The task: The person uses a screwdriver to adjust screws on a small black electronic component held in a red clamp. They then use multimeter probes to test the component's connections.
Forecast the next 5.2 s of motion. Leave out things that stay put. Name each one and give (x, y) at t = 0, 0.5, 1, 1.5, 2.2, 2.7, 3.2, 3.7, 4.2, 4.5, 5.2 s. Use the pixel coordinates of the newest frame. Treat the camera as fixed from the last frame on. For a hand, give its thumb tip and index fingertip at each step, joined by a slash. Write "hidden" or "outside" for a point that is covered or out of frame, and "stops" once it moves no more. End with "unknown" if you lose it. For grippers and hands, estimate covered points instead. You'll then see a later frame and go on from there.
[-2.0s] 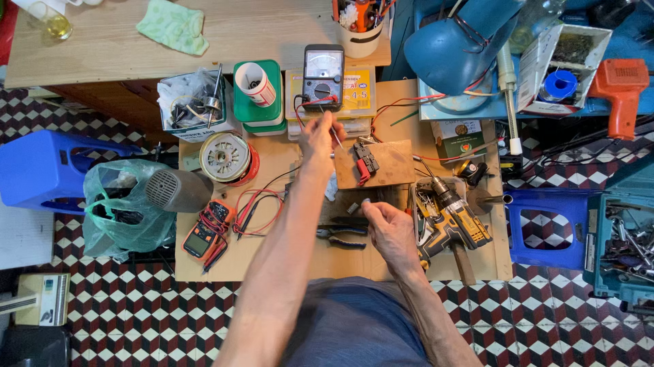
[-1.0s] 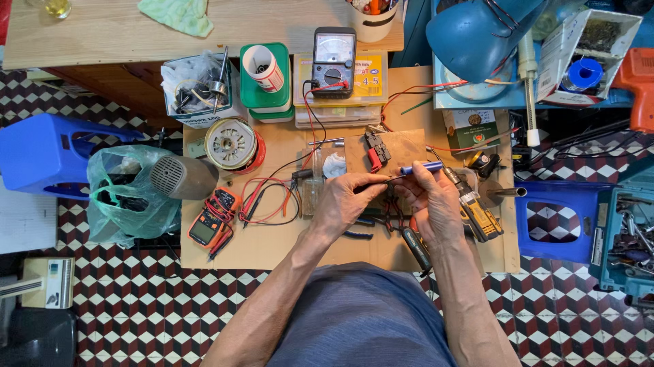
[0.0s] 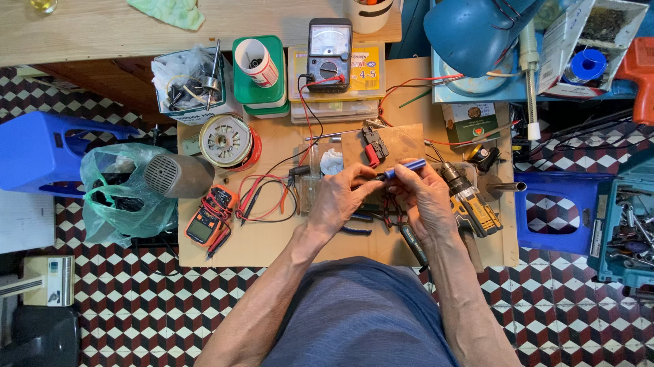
blue-handled screwdriver: (406, 169) (410, 171) (425, 179) (445, 190) (458, 191) (459, 160) (459, 150) (439, 152) stops
thin metal screwdriver bit: (375, 178) (379, 177) (395, 182) (403, 181) (419, 178) (420, 152) (424, 137) (407, 144) stops
black and red trigger switch: (373, 146) (373, 146) (373, 146) (373, 146) (373, 146) (390, 146) (388, 132) (381, 141) stops
left hand: (380, 184)/(375, 175) (377, 184)/(378, 175) (388, 188)/(388, 180) (392, 187)/(394, 180) (373, 169)/(370, 169) (398, 168)/(386, 149) (406, 155)/(397, 155) (394, 159)/(392, 162) stops
right hand: (403, 171)/(404, 163) (404, 168)/(406, 168) (418, 176)/(421, 177) (442, 187)/(440, 185) (453, 186)/(459, 183) (452, 153)/(460, 151) (448, 148)/(459, 143) (427, 148)/(437, 145) stops

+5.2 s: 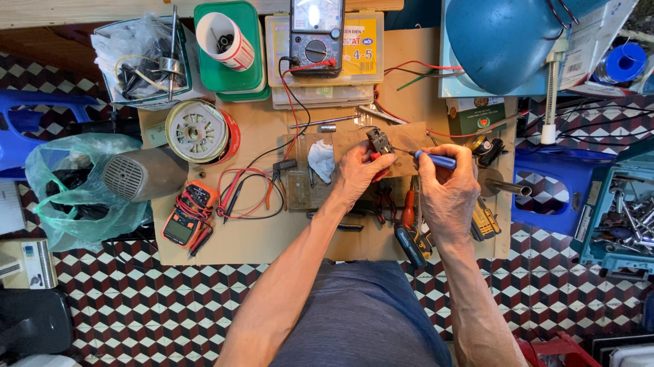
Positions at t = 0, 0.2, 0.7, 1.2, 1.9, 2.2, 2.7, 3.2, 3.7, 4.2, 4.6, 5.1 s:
blue-handled screwdriver: (436, 159) (437, 157) (437, 158) (433, 159) (432, 151) (431, 155) (434, 161) (433, 168) (423, 167) (426, 168) (426, 168) (430, 172)
right hand: (423, 156)/(435, 153) (426, 152)/(438, 154) (425, 150)/(433, 156) (421, 155)/(430, 152) (425, 151)/(435, 137) (424, 154)/(434, 137) (424, 156)/(433, 147) (424, 162)/(433, 156) (413, 165)/(419, 157) (416, 167)/(421, 159) stops

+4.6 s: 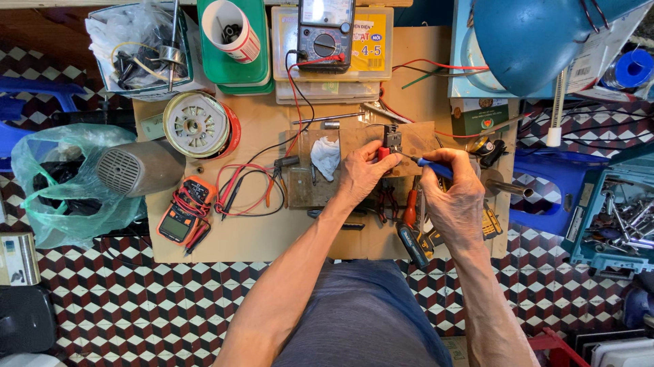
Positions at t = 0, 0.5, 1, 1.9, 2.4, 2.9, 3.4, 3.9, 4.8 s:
left hand: (397, 157)/(393, 154) (398, 157)/(393, 148) (399, 154)/(394, 141) (399, 156)/(392, 144) (398, 155)/(391, 145) (400, 159)/(391, 141) (400, 158)/(392, 143) (403, 153)/(396, 136) (398, 153)/(392, 136)
right hand: (426, 167)/(431, 157) (429, 166)/(429, 159) (428, 170)/(421, 169) (428, 172)/(424, 167) (427, 170)/(424, 166) (416, 170)/(413, 165) (419, 175)/(418, 161) (416, 171)/(424, 171) (410, 162)/(418, 168)

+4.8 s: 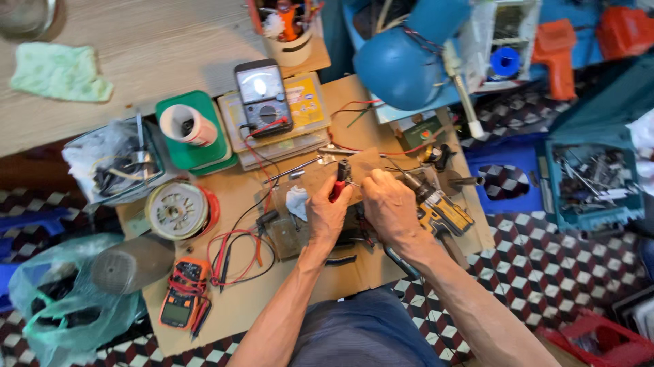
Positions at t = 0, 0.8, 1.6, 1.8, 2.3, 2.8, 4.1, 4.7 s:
blue-handled screwdriver: hidden hidden hidden hidden hidden (374, 188) (331, 206) (323, 196)
thin metal screwdriver bit: (356, 185) (324, 188) (334, 188) hidden hidden hidden (295, 199) (286, 193)
black and red trigger switch: (341, 176) (308, 184) (320, 182) (327, 181) (336, 184) (338, 186) (281, 205) (275, 196)
left hand: (349, 185)/(341, 172) (319, 191)/(306, 174) (320, 192)/(320, 179) (330, 189)/(331, 180) (338, 190)/(341, 182) (337, 188)/(345, 187) (270, 208)/(284, 200) (282, 201)/(282, 192)
right hand: (360, 189)/(368, 192) (332, 194)/(338, 188) (341, 191)/(348, 189) (349, 195)/(353, 191) (352, 196)/(358, 196) (356, 184)/(360, 178) (320, 211)/(320, 197) (311, 199)/(317, 187)

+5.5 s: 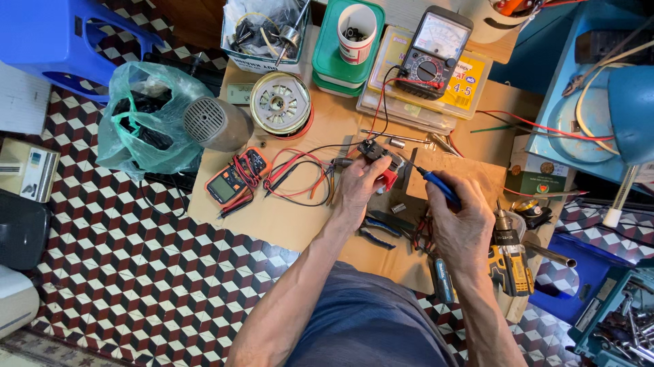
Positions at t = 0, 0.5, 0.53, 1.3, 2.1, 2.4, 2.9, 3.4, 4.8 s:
blue-handled screwdriver: (440, 188) (453, 191) (451, 191) (432, 186) (436, 189) (437, 190) (438, 189) (446, 188) (422, 170)
thin metal screwdriver bit: (409, 162) (430, 161) (427, 161) (406, 162) (409, 166) (409, 168) (410, 165) (417, 165) (402, 154)
black and red trigger switch: (380, 161) (395, 157) (395, 158) (380, 156) (384, 162) (384, 160) (384, 158) (390, 157) (376, 149)
left hand: (383, 162)/(385, 161) (405, 161)/(400, 155) (404, 161)/(400, 153) (391, 158)/(390, 148) (395, 163)/(394, 150) (396, 163)/(395, 151) (396, 161)/(394, 151) (403, 161)/(402, 146) (390, 152)/(385, 137)
right hand: (428, 187)/(436, 175) (443, 189)/(447, 175) (441, 189)/(445, 174) (421, 185)/(422, 170) (426, 187)/(425, 174) (429, 187)/(427, 175) (430, 186)/(428, 174) (434, 182)/(434, 174) (410, 166)/(412, 159)

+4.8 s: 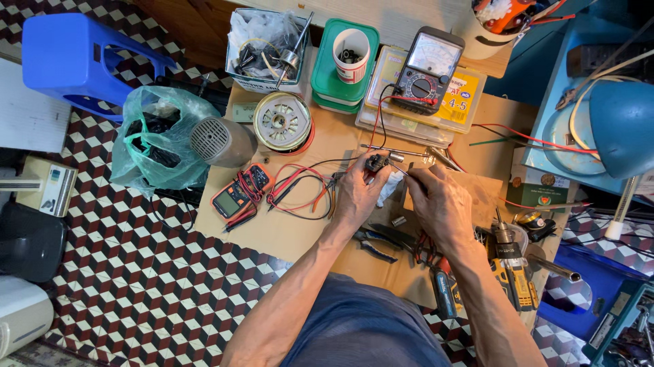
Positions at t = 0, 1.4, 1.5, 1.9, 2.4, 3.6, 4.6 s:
blue-handled screwdriver: (419, 185) (315, 159) (305, 158) (283, 152) (288, 157) (362, 190) (386, 206)
thin metal screwdriver bit: (400, 169) (295, 146) (286, 145) (267, 137) (272, 143) hidden hidden
black and red trigger switch: (375, 165) (276, 146) (268, 145) (256, 137) (256, 143) (339, 173) (347, 195)
left hand: (388, 168)/(383, 153) (292, 149)/(286, 130) (283, 146)/(277, 127) (266, 140)/(262, 121) (271, 146)/(266, 125) (334, 176)/(351, 154) (339, 199)/(362, 181)
right hand: (408, 181)/(410, 174) (300, 156)/(312, 154) (290, 153)/(303, 152) (270, 148)/(279, 144) (274, 154)/(286, 153) (344, 175)/(351, 168) (369, 191)/(371, 194)

